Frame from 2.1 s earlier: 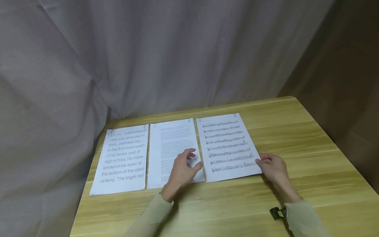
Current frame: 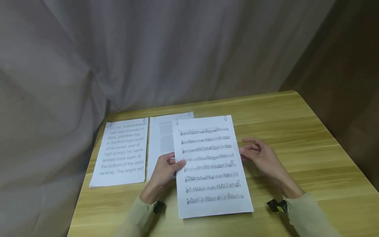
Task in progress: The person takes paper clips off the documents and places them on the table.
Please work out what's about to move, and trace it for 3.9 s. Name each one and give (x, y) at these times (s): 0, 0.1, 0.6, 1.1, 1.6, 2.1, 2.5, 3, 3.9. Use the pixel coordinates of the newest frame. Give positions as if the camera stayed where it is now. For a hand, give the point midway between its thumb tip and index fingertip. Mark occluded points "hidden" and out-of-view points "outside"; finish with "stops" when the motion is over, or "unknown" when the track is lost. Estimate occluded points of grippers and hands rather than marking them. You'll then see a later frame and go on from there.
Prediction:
sheet music stack: (209, 165) (210, 168) (212, 176) (215, 177) (216, 179) stops
dark red paper clip: (226, 118) (226, 121) (232, 130) (233, 132) (235, 133) (238, 132) (249, 130) (252, 129) (251, 131)
green paper clip: (177, 122) (178, 123) (183, 130) (187, 131) (188, 133) stops
left hand: (192, 159) (193, 160) (195, 166) (197, 167) (199, 169) stops
right hand: (247, 144) (245, 137) (237, 129) (237, 132) (238, 135) (243, 133) (253, 130) (256, 130) (259, 122)

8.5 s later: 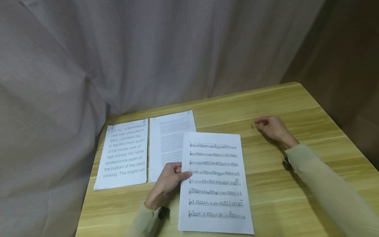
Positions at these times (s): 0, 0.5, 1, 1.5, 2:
sheet music stack: (214, 180) (214, 176) (214, 156) (218, 142) (227, 136)
left hand: (199, 171) (198, 168) (200, 151) (206, 138) (211, 134)
right hand: (261, 124) (259, 121) (248, 149) (255, 152) (258, 144)

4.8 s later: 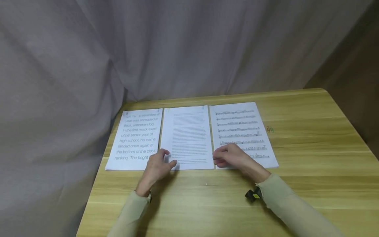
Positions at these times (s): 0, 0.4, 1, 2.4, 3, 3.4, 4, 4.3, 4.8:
small-print text document: (187, 136) (187, 136) (187, 134) (184, 144) (196, 163) (197, 168) (198, 174) (200, 176) (204, 176)
blue paper clip: (204, 108) (203, 108) (205, 105) (201, 98) (216, 112) (220, 120) (223, 127) (225, 128) (228, 128)
yellow paper clip: (168, 111) (168, 110) (169, 109) (153, 105) (166, 118) (169, 122) (174, 126) (176, 128) (180, 127)
left hand: (179, 157) (179, 158) (173, 138) (171, 134) (182, 149) (185, 155) (187, 161) (188, 165) (191, 166)
right hand: (219, 155) (217, 152) (215, 153) (223, 166) (233, 122) (228, 121) (228, 127) (229, 129) (234, 128)

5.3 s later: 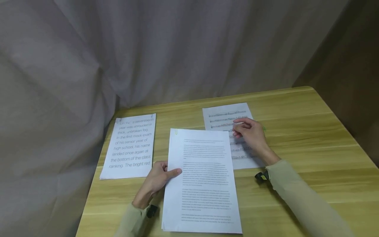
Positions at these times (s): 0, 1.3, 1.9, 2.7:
blue paper clip: (234, 124) (267, 127) stops
yellow paper clip: (176, 132) (173, 131) (174, 131) (185, 134)
right hand: (240, 124) (274, 125) (275, 124) (214, 127)

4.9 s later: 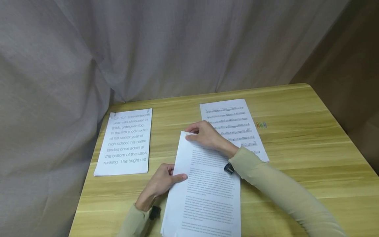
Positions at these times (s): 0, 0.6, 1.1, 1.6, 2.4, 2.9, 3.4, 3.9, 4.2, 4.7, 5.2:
small-print text document: (205, 185) (206, 186) (199, 182) (192, 175) (177, 154) (171, 143) (174, 138) (176, 138) stops
yellow paper clip: (188, 132) (189, 128) (206, 122) (237, 120) (268, 121) (268, 122) (268, 123) (269, 124) (269, 124) hidden hidden
left hand: (194, 174) (194, 175) (188, 173) (180, 167) (166, 148) (161, 138) (163, 133) (165, 131) (166, 132) (165, 133) (159, 129)
right hand: (192, 135) (196, 130) (212, 124) (242, 120) (274, 120) (274, 122) (274, 121) (277, 120) (275, 121) (271, 123) (267, 127)

